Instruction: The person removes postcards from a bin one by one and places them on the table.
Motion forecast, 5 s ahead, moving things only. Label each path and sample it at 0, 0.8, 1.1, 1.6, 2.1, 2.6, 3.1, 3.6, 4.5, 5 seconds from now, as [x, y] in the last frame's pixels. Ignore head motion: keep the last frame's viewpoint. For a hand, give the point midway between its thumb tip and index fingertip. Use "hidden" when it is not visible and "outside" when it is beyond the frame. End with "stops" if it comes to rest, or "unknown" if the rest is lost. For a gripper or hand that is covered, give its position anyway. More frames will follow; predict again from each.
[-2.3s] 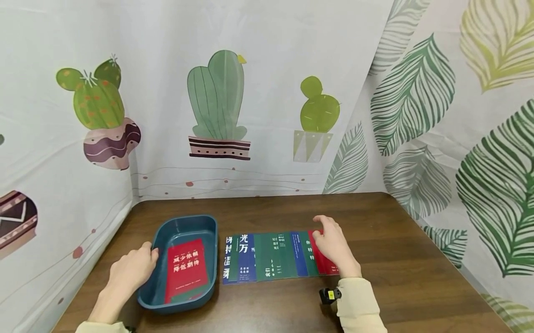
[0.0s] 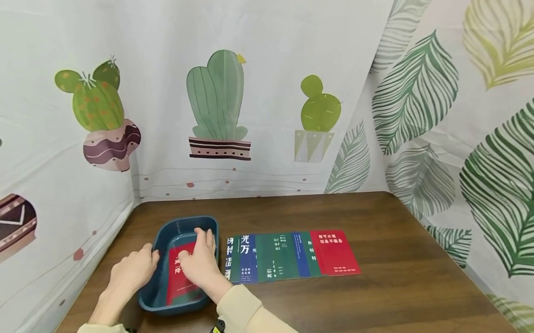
red postcard with two rows of white text: [184, 273] [178, 270] [175, 266] [175, 264] [183, 256] [194, 250] [231, 231] [266, 215] [315, 214] [340, 229]
right hand: [183, 239] [189, 243] [184, 245] [179, 254] [189, 246] [204, 232] [239, 226] [272, 215] [315, 210] [339, 221]

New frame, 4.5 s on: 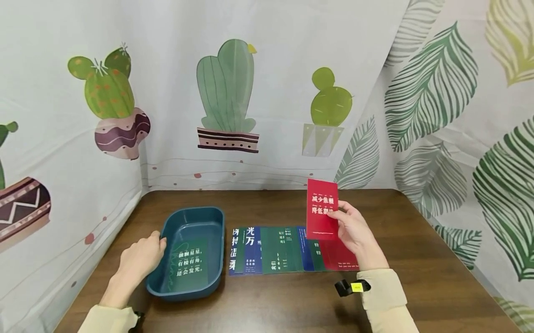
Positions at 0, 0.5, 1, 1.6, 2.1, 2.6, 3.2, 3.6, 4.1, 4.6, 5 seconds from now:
red postcard with two rows of white text: [322, 210] [346, 225] [350, 241] [347, 246] [348, 248] stops
right hand: [322, 205] [345, 217] [350, 229] [349, 234] [352, 240] [352, 245] [346, 235] [327, 222] [275, 230] [226, 236] [192, 240]

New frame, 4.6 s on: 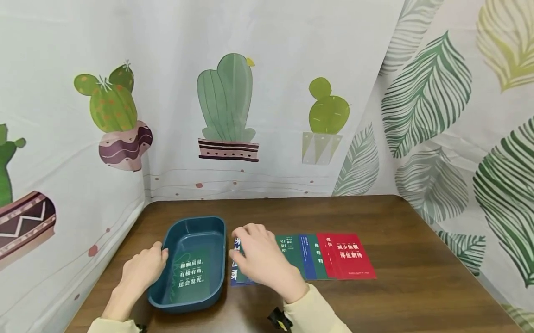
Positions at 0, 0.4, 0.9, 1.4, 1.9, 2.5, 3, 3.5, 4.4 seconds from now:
green postcard with white text: [190, 275] [190, 275] [187, 277] [185, 274] [184, 269] [189, 265] [195, 263] [196, 258] [218, 233]
right hand: [227, 244] [193, 249] [181, 247] [191, 240] [189, 250] [190, 248] [194, 243] [201, 241] [226, 225]

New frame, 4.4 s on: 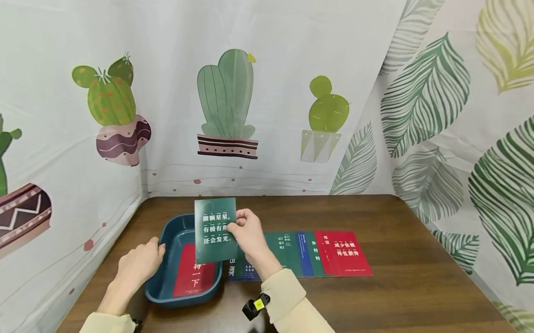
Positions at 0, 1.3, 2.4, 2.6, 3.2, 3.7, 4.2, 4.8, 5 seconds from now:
green postcard with white text: [216, 229] [288, 221] [346, 234] [353, 241] [352, 250] [354, 251] [355, 252] stops
right hand: [225, 222] [291, 212] [346, 222] [354, 229] [355, 237] [356, 240] [355, 240] [350, 228] [344, 222]

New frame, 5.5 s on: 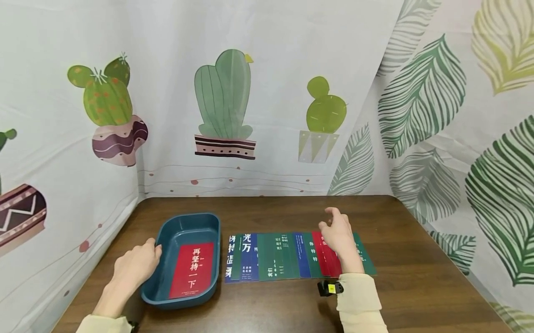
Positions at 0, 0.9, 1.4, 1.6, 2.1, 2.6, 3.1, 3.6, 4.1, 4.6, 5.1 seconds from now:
red postcard with one column of white text: [192, 270] [192, 270] [192, 270] [192, 270] [192, 270] [191, 271] [179, 270] [176, 267] [173, 260] [182, 247] [213, 236]
right hand: [317, 215] [269, 219] [229, 219] [206, 223] [191, 234] [198, 234] [193, 236] [177, 249] [181, 246] [188, 236] [217, 225]

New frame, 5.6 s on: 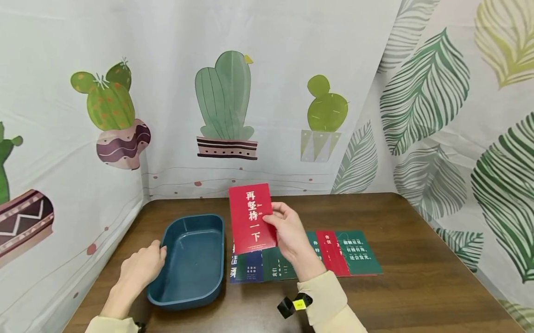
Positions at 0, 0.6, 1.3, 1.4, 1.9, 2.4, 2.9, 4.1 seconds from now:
red postcard with one column of white text: [253, 218] [301, 209] [346, 211] [353, 213] [369, 233] [370, 245] [367, 249] [366, 251]
right hand: [259, 211] [305, 201] [350, 204] [357, 205] [372, 223] [371, 231] [368, 234] [367, 239]

